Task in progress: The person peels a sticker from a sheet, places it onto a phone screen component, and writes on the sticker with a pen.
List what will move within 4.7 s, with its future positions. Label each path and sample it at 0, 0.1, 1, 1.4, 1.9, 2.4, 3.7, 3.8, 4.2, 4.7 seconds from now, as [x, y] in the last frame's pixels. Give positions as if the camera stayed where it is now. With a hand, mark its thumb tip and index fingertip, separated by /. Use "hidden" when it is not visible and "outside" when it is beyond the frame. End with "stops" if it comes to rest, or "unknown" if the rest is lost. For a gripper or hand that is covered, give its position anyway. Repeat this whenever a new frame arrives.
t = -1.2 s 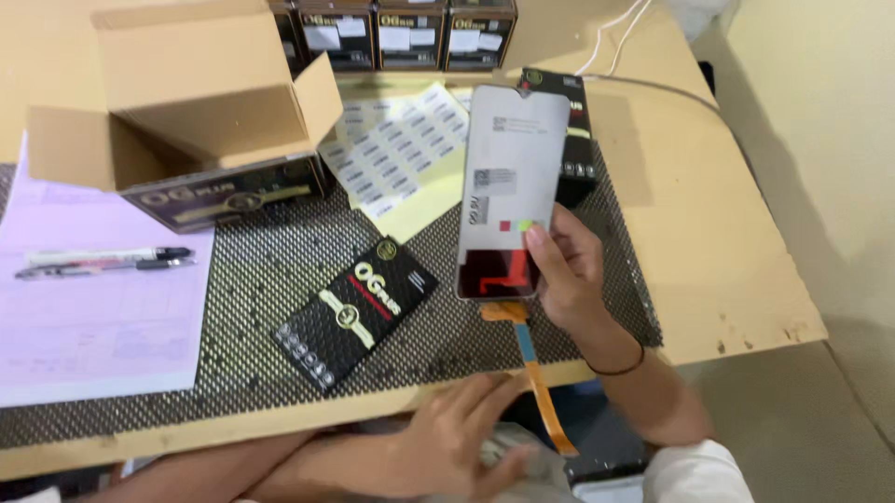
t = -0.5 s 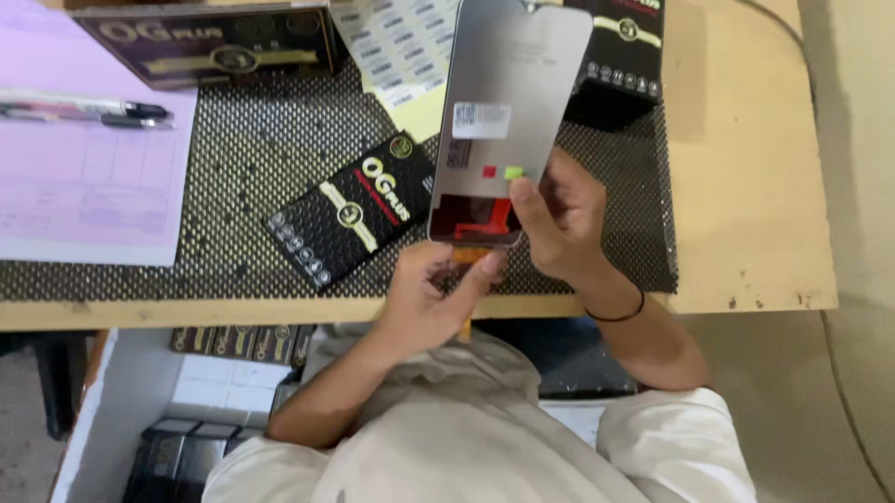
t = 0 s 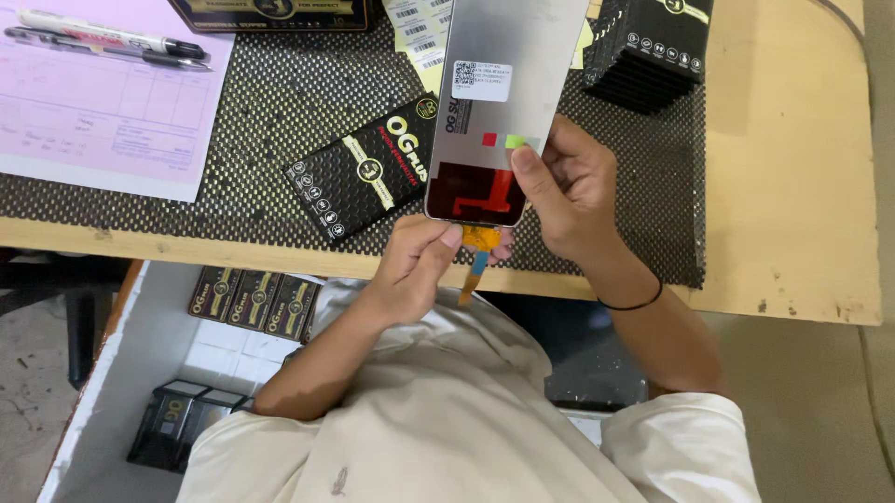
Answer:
phone screen component with orange flex cable: [498, 98] [496, 97] [553, 73] [541, 79] [529, 100] [511, 91] [414, 134] [420, 131] [468, 136] [467, 138]
left hand: [451, 236]/[444, 282] [467, 242]/[452, 285] [485, 267]/[495, 239] [489, 303]/[490, 283] [516, 341]/[518, 325] [518, 251]/[518, 242] [350, 199]/[350, 181] [355, 192]/[354, 169] [443, 225]/[430, 183] [436, 217]/[428, 182]
right hand: [518, 148]/[509, 150] [515, 153]/[503, 150] [580, 100]/[558, 77] [576, 81]/[554, 81] [567, 86]/[577, 137] [536, 110]/[518, 114] [512, 118]/[500, 99] [512, 113]/[511, 96] [549, 80]/[562, 90] [547, 133]/[557, 145]

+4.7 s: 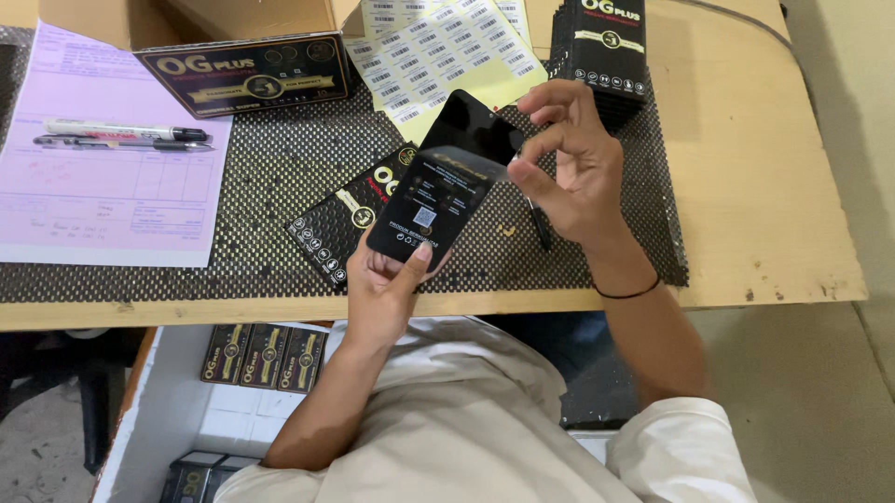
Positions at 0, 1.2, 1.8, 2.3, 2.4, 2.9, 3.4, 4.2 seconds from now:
phone screen component with orange flex cable: [445, 182] [434, 168] [438, 168] [440, 172] [442, 174] [448, 182] [460, 198] [473, 207]
left hand: [427, 254]/[417, 224] [421, 244]/[403, 214] [427, 244]/[409, 213] [429, 252]/[413, 215] [429, 253]/[415, 216] [428, 259]/[417, 225] [432, 269]/[422, 239] [439, 272]/[433, 240]
right hand: [511, 170]/[522, 178] [444, 217]/[424, 219] [474, 177]/[452, 166] [490, 148]/[477, 131] [497, 142]/[485, 123] [513, 136]/[509, 91] [474, 178]/[492, 167] [519, 156]/[505, 120]

